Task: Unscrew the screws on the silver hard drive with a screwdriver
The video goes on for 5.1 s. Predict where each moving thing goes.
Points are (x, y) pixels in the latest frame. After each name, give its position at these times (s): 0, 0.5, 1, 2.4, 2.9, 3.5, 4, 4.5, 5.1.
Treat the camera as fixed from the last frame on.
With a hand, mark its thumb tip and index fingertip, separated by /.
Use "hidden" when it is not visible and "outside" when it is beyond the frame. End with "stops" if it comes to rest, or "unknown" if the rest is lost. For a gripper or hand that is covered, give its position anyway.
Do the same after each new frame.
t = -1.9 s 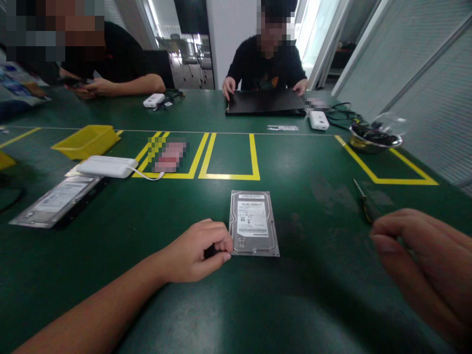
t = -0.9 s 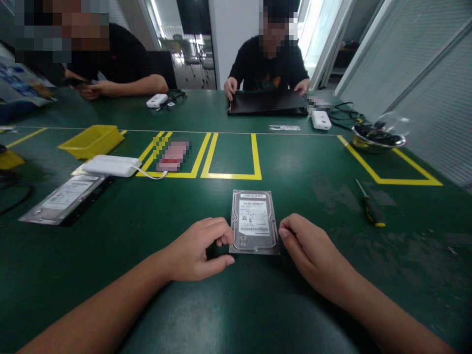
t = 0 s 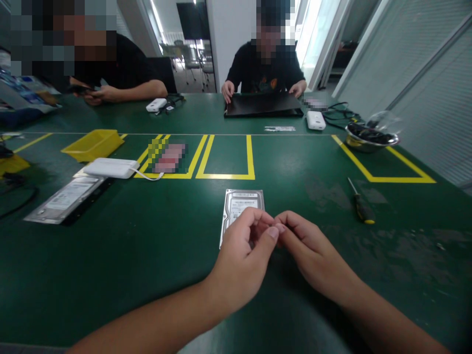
left hand: (278, 229)/(277, 230) (271, 231)/(277, 234) (256, 230)/(259, 228) (254, 232)/(257, 236) (254, 234)/(258, 237) (255, 234)/(258, 236) (264, 240)/(268, 244) (265, 246)/(270, 253) (265, 245)/(269, 252)
right hand: (275, 224)/(276, 238) (273, 226)/(277, 239) (273, 229)/(258, 227) (271, 252)/(263, 213) (271, 251)/(264, 216) (271, 250)/(264, 217) (269, 252)/(263, 212) stops

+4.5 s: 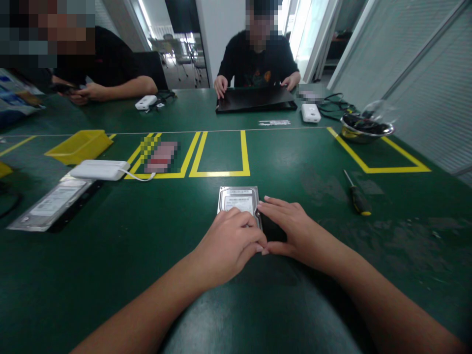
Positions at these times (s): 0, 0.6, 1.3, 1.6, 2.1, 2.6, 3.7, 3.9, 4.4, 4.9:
black and yellow screwdriver: (358, 196) (358, 196) (358, 196) (358, 196) (358, 196) (358, 196) (356, 192) (356, 190) (347, 171) (318, 200)
left hand: (261, 244)/(265, 251) (260, 243)/(265, 250) (261, 244)/(263, 249) (262, 246)/(262, 247) (262, 245)/(260, 246) (264, 247)/(261, 247) (263, 248)/(258, 247) (262, 249)/(259, 246) (263, 257)/(261, 248) (255, 252)/(260, 253)
right hand: (266, 246)/(257, 209) (268, 247)/(257, 210) (270, 248)/(258, 210) (278, 229)/(269, 203) (282, 225)/(275, 199) (283, 225)/(276, 199) (348, 197)/(357, 188) (347, 193)/(356, 186) (344, 170)/(357, 160) (342, 185)/(327, 172)

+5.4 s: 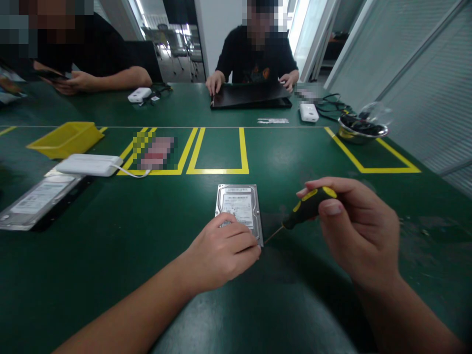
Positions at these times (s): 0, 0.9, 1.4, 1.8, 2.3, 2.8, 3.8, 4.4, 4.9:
black and yellow screwdriver: (305, 208) (300, 214) (301, 236) hidden hidden hidden hidden hidden hidden
left hand: (256, 253)/(258, 252) (257, 254)/(260, 252) (257, 257)/(263, 253) (259, 268)/(265, 259) (259, 269)/(263, 262) (257, 267)/(263, 262) (253, 255)/(260, 229) stops
right hand: (321, 199)/(310, 186) (309, 212)/(301, 194) (307, 231)/(292, 206) (307, 245)/(294, 221) (291, 265)/(276, 261) (309, 257)/(288, 258) (303, 241)/(291, 244) (305, 242)/(284, 235) (305, 250)/(288, 250)

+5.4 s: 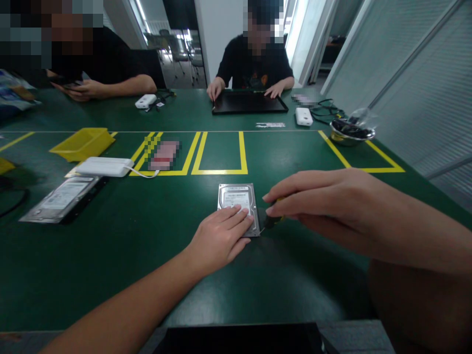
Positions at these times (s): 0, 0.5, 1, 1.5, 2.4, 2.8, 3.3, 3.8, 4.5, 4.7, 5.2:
black and yellow screwdriver: (272, 218) (271, 220) (274, 205) (266, 219) (269, 212) (266, 218) (267, 216) (274, 205) (324, 166) (292, 169) (301, 183)
right hand: (294, 215)/(272, 224) (293, 214)/(266, 219) (255, 206)/(281, 206) (264, 208)/(270, 210) (274, 212)/(261, 214) (279, 215)/(262, 217) (277, 215)/(263, 214) (261, 211)/(280, 210) (306, 173)/(329, 165) (288, 174)/(304, 171) (299, 185)/(310, 184)

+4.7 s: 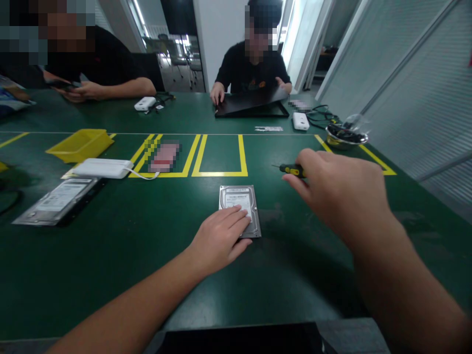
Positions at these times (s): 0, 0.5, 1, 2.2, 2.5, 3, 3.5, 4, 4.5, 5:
black and yellow screwdriver: (294, 170) (300, 184) (298, 181) (305, 182) stops
left hand: (249, 240)/(252, 219) (249, 240)/(252, 220) (249, 240)/(252, 220) (250, 241)/(252, 223) (268, 245)/(253, 222) (250, 235)/(252, 214) (259, 229)/(244, 184) (257, 216)/(237, 180) (253, 214)/(235, 181) (259, 213)/(235, 184)
right hand: (290, 175)/(306, 172) (299, 186)/(309, 186) (295, 184)/(305, 184) (305, 186)/(310, 183) (302, 186)/(308, 182) (302, 186)/(307, 181) (301, 185)/(308, 178) (302, 185)/(307, 176) (301, 185)/(308, 176) (287, 201)/(290, 200)

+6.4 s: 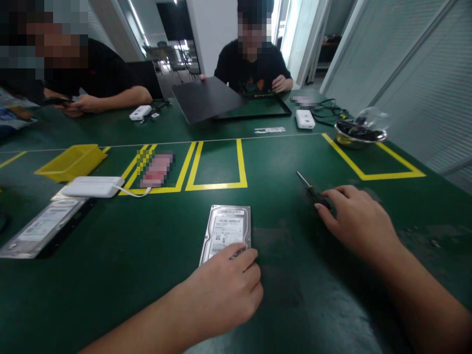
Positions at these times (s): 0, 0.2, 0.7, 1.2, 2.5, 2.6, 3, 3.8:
left hand: (261, 289)/(254, 287) (260, 285)/(258, 279) (240, 280)/(251, 277) (247, 280)/(253, 278) (246, 297)/(256, 281) (246, 295)/(255, 283) (243, 278)/(250, 272) (247, 278)/(257, 263)
right hand: (319, 204)/(325, 198) (319, 204)/(325, 199) (318, 205)/(324, 200) (316, 205)/(323, 200) (315, 206)/(321, 200) (315, 206)/(321, 200) (307, 214)/(308, 206) (273, 305)/(265, 297)

